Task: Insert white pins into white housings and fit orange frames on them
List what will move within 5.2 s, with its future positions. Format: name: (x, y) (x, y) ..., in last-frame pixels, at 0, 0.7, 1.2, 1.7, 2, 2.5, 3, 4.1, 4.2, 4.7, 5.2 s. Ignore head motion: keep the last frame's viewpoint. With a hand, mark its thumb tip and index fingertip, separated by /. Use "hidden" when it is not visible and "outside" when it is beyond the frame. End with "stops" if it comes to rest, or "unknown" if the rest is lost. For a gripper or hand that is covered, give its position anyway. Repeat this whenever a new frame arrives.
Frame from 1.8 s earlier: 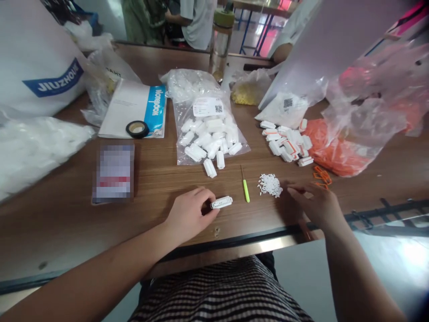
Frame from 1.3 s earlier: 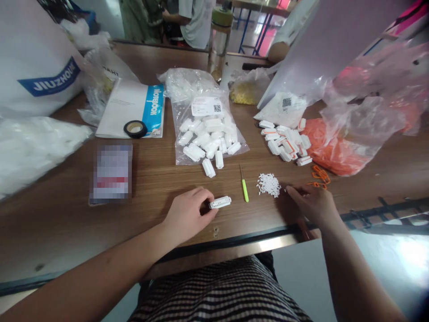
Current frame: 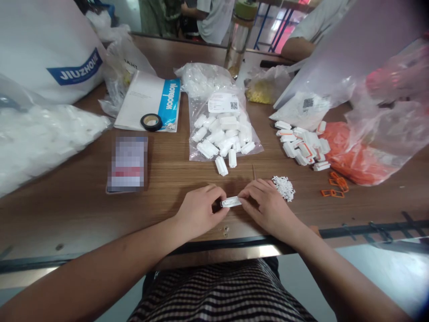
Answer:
right hand: (241, 198)/(243, 203) (240, 205)/(236, 204) (301, 192)/(297, 192) (300, 190)/(296, 191) (300, 189)/(296, 188) (297, 187)/(297, 191) (244, 198)/(243, 202) (284, 194)/(283, 197) (296, 197)/(296, 199) (297, 202)/(297, 207) (301, 203)/(301, 205)

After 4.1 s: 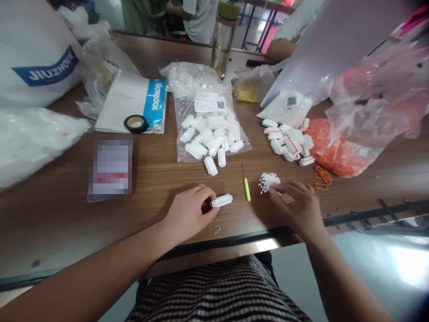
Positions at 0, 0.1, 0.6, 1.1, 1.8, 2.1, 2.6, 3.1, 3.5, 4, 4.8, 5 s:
right hand: (272, 190)/(271, 193) (284, 193)/(283, 195) (285, 197)/(285, 202) (289, 198)/(289, 200) (286, 197)/(285, 197) (273, 196)/(272, 198) (231, 198)/(232, 203) (231, 204)/(226, 202) (286, 198)/(287, 199) (289, 202)/(285, 198) (234, 198)/(231, 202) (234, 199)/(232, 203)

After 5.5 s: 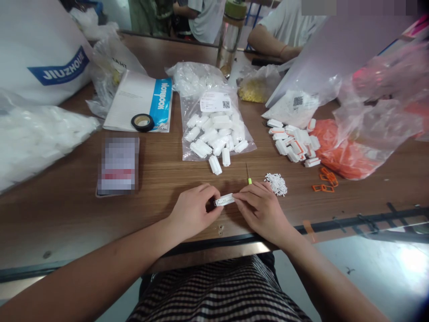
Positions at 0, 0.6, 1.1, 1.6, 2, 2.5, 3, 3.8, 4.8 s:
right hand: (240, 200)/(234, 200) (281, 179)/(277, 179) (283, 175)/(279, 173) (270, 180)/(271, 183) (237, 198)/(238, 202) (237, 200)/(237, 206) (242, 198)/(239, 200) (269, 165)/(269, 168) (236, 198)/(238, 201)

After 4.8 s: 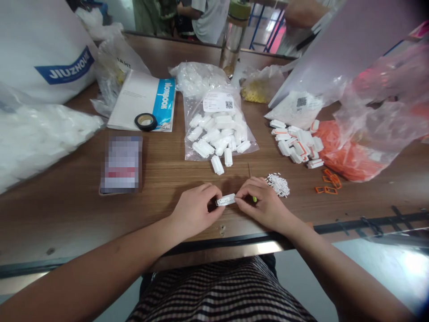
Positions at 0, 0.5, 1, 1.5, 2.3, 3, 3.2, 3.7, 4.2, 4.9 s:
green-handled pick tool: (253, 191) (253, 191) (253, 191) (253, 191) (255, 180) (260, 189) (261, 189) (261, 193) (266, 197) (267, 197)
right hand: (238, 198)/(240, 202) (242, 201)/(237, 198) (233, 201)/(237, 206) (233, 204)/(232, 203) (256, 180)/(255, 181) (237, 176)/(239, 194) (238, 176)/(240, 193) (237, 181)/(241, 201) (240, 183)/(241, 203) (240, 183)/(242, 204)

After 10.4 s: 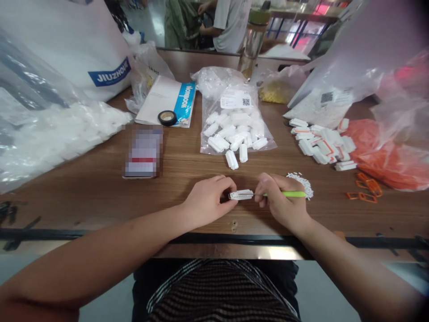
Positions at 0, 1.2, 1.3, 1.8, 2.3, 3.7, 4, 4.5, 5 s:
green-handled pick tool: (289, 194) (279, 200) (285, 198) (279, 200) (284, 196) (283, 201) (288, 204) (289, 195) (288, 192)
right hand: (260, 176)/(258, 200) (252, 182)/(255, 202) (257, 179)/(256, 201) (254, 182)/(256, 201) (256, 179)/(256, 200) (254, 183)/(255, 203) (258, 184)/(256, 203) (261, 176)/(259, 198) (261, 174)/(259, 197)

